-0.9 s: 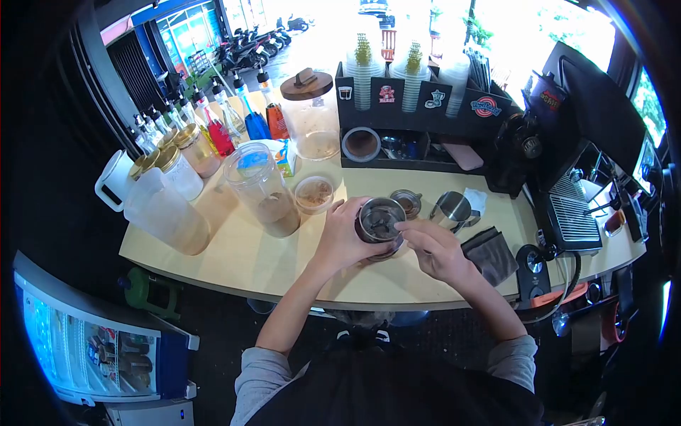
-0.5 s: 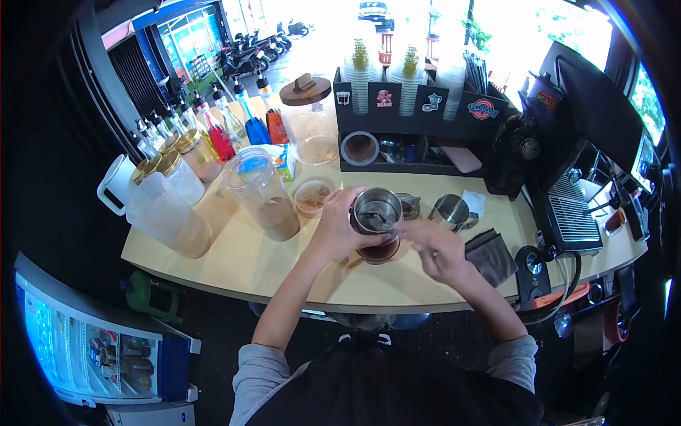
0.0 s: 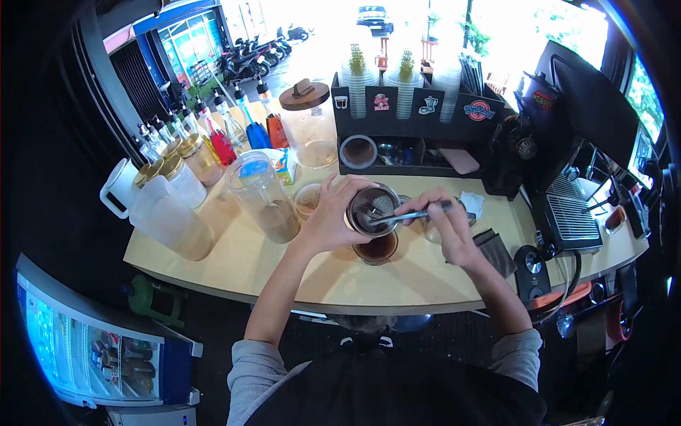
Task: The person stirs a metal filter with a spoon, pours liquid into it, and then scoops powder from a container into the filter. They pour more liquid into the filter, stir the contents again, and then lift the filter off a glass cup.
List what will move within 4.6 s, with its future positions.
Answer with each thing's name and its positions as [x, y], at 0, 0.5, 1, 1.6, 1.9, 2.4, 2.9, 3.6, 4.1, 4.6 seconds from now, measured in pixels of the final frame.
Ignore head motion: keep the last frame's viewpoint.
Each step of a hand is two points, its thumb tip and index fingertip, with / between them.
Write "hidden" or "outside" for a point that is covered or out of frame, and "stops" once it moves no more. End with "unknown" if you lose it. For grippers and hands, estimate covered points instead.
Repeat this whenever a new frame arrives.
metal coffee filter: [373, 211] [375, 214] [375, 212] [368, 201] [369, 199] [373, 213] [373, 216] [373, 220] [381, 223] [381, 223]
metal spoon: [404, 216] [404, 194] [401, 191] [443, 194] [423, 221] [420, 236] stops
stainless steel pitcher: [438, 223] [438, 223] [438, 223] [438, 223] [438, 223] [438, 223] [438, 223] [450, 206] [412, 177] [397, 180]
left hand: [372, 234]/[372, 184] [371, 237]/[377, 186] [370, 234]/[375, 183] [370, 222]/[363, 173] [372, 221]/[361, 170] [379, 233]/[368, 187] [378, 234]/[365, 188] [376, 239]/[366, 192] [380, 243]/[376, 194] [380, 245]/[376, 193]
right hand: [432, 202]/[415, 204] [419, 171]/[407, 180] [412, 166]/[401, 176] [475, 194]/[468, 187] [430, 233]/[430, 224] [423, 257]/[424, 248] [474, 213]/[477, 207] [470, 189]/[470, 196] [439, 150]/[447, 160] [421, 154]/[435, 154]

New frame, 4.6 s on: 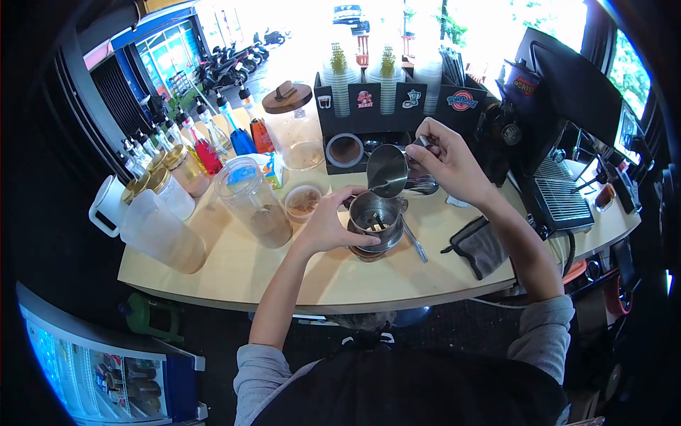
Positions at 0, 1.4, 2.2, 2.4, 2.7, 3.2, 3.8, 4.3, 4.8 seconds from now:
metal coffee filter: [375, 218] [367, 211] [357, 187] [357, 183] [359, 187] [361, 202] [362, 203] [379, 178] [392, 192]
metal spoon: [411, 234] [411, 234] [411, 234] [411, 234] [411, 234] [411, 234] [409, 230] [415, 230] [429, 242]
stainless steel pitcher: [394, 171] [398, 171] [442, 188] [441, 198] [440, 207] stops
left hand: [375, 241]/[367, 189] [370, 233]/[359, 184] [361, 210]/[349, 160] [361, 206]/[348, 154] [365, 208]/[351, 160] [366, 221]/[352, 175] [367, 223]/[352, 177] [382, 196]/[368, 153] [394, 205]/[390, 172]
right hand: [410, 147]/[424, 146] [415, 146]/[431, 147] [463, 167]/[469, 176] [460, 181]/[464, 188] [459, 193]/[460, 198] [463, 201]/[461, 204] [410, 239]/[413, 226] [417, 240]/[424, 237] [437, 260]/[440, 256]

